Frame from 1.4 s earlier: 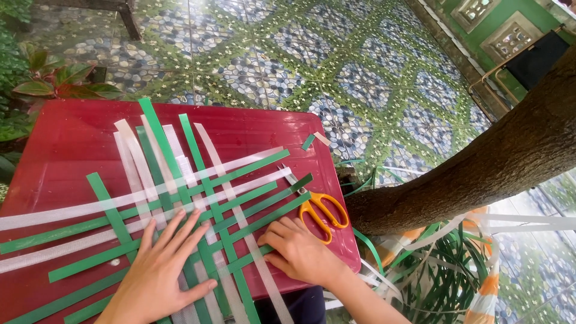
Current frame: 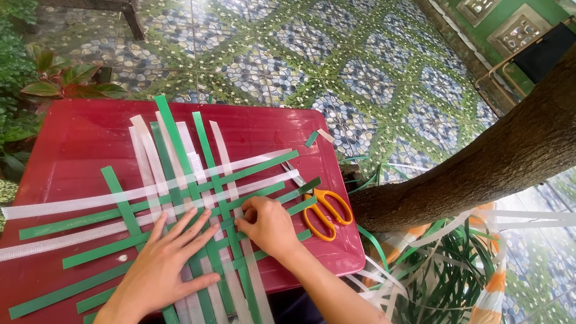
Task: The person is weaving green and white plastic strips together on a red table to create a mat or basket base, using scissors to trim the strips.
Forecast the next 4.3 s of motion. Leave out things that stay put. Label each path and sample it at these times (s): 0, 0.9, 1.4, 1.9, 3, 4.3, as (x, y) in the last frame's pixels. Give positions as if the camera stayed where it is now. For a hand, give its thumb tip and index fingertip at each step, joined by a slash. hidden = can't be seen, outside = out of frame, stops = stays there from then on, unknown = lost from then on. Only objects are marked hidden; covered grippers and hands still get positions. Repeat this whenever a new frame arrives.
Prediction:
woven mat of green and white plastic strips: (198, 225) (194, 223) (192, 225) (195, 226) (192, 225) (190, 204)
left hand: (221, 279)/(220, 225) (163, 235)/(155, 210) (156, 280)/(138, 230) (163, 306)/(141, 232) (176, 295)/(152, 215) (182, 208)/(156, 161)
right hand: (239, 223)/(245, 218) (326, 275)/(317, 280) unknown

